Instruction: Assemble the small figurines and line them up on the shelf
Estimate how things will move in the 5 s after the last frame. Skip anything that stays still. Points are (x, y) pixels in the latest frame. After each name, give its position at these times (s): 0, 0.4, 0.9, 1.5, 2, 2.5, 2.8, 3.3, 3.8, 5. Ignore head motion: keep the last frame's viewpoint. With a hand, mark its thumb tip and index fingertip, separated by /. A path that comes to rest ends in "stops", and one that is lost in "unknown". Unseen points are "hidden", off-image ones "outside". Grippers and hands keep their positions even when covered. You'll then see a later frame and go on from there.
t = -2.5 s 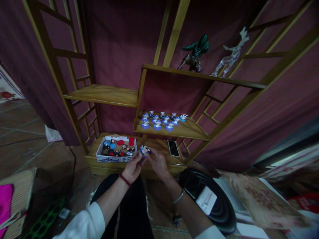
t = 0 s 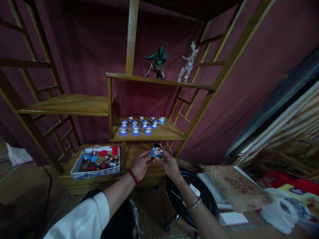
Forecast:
small figurine on a light blue base: (157, 152) (161, 148) (167, 142) (169, 135) (170, 131) (169, 129) (169, 128) (168, 127) (168, 126) (166, 125)
left hand: (153, 155)/(153, 152) (158, 152)/(158, 148) (163, 148)/(165, 143) (163, 142)/(168, 137) (163, 138)/(168, 133) (165, 136)/(168, 133) (166, 136)/(169, 133) (166, 135)/(168, 133) (166, 134)/(168, 131) (167, 132)/(168, 130)
right hand: (157, 158)/(156, 150) (161, 153)/(161, 146) (166, 147)/(165, 141) (169, 140)/(169, 134) (170, 136)/(170, 129) (169, 134)/(169, 127) (169, 133)/(169, 127) (168, 131)/(168, 126) (168, 130)/(168, 125) (166, 129)/(166, 123)

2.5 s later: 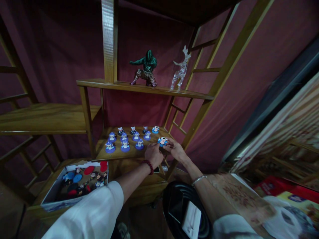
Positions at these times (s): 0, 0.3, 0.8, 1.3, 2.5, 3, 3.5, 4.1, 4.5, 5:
small figurine on a light blue base: (162, 141) (162, 141) (162, 139) (161, 138) (159, 136) stops
left hand: (158, 151)/(162, 146) (159, 151)/(162, 147) (159, 150)/(162, 145) (159, 148)/(162, 143) (160, 145)/(161, 142) (161, 144)/(162, 142) (160, 145)/(161, 143) (161, 146)/(161, 142) stops
right hand: (163, 147)/(163, 139) (162, 146)/(162, 138) (162, 144)/(162, 137) (161, 143)/(161, 136) (160, 141)/(159, 133) stops

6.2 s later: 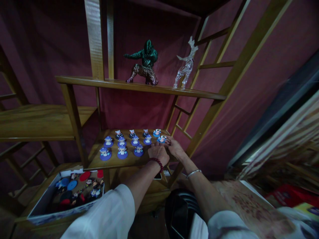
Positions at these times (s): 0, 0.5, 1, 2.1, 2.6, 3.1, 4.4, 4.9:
left hand: (164, 153)/(163, 147) (163, 153)/(162, 148) (163, 158)/(162, 152) (162, 175)/(162, 172) (146, 185)/(147, 182) (123, 200)/(126, 195) (98, 213)/(105, 206) (93, 213)/(100, 203)
right hand: (163, 144)/(162, 137) (163, 145)/(161, 138) (165, 145)/(165, 139) (163, 161)/(160, 158) (148, 177)/(144, 172) (129, 192)/(123, 185) (108, 209)/(100, 199) (102, 209)/(95, 199)

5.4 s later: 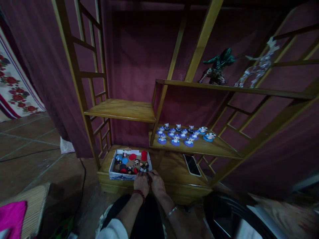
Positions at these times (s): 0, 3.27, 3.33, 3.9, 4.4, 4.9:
left hand: (145, 180)/(146, 174) (137, 174)/(132, 177) (137, 174)/(133, 176) (129, 168)/(130, 171) (122, 168)/(120, 168) (123, 167)/(126, 168)
right hand: (151, 179)/(145, 173) (142, 172)/(137, 173) (142, 170)/(136, 170) (141, 164)/(138, 163) (140, 166)/(137, 163) (138, 165)/(136, 162)

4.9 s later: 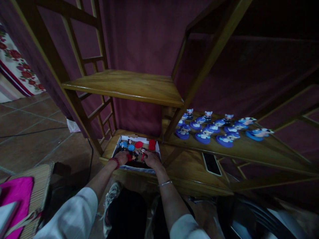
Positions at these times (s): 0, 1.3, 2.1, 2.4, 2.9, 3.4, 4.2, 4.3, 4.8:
small white and purple cat figurine: hidden hidden (146, 159) (146, 157) (148, 152) (145, 152) (140, 151) (139, 151) (133, 148)
left hand: (128, 158)/(131, 158) (129, 154)/(133, 151) (129, 154)/(132, 152) (130, 155)/(134, 154) (140, 166)/(146, 168) unknown
right hand: (145, 157)/(142, 152) (148, 157)/(144, 155) (146, 161)/(144, 154) (146, 159)/(145, 156) (147, 154)/(147, 149) (145, 154)/(144, 148) (141, 153)/(139, 147) (141, 152)/(138, 147) (137, 151)/(134, 146)

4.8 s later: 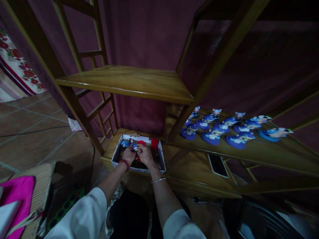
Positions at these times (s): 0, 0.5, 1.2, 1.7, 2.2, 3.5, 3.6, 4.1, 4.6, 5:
round light blue figurine base: hidden hidden hidden hidden (133, 146) (134, 148) (135, 148) (136, 152) (137, 152) (139, 153)
left hand: (137, 151)/(136, 148) (130, 152)/(128, 150) (130, 151)/(129, 149) (134, 150)/(133, 149) (134, 149)/(133, 148) (135, 148)/(134, 148) (136, 148)/(135, 148) (133, 145)/(134, 146) (136, 150)/(136, 149) (137, 150)/(137, 149)
right hand: (139, 150)/(135, 145) (136, 148)/(132, 145) (134, 151)/(132, 146) (132, 152)/(132, 146) (135, 149)/(133, 143) (135, 151)/(133, 152) (136, 151)/(134, 153) (137, 150)/(135, 151) (138, 150)/(136, 150) (139, 150)/(138, 149)

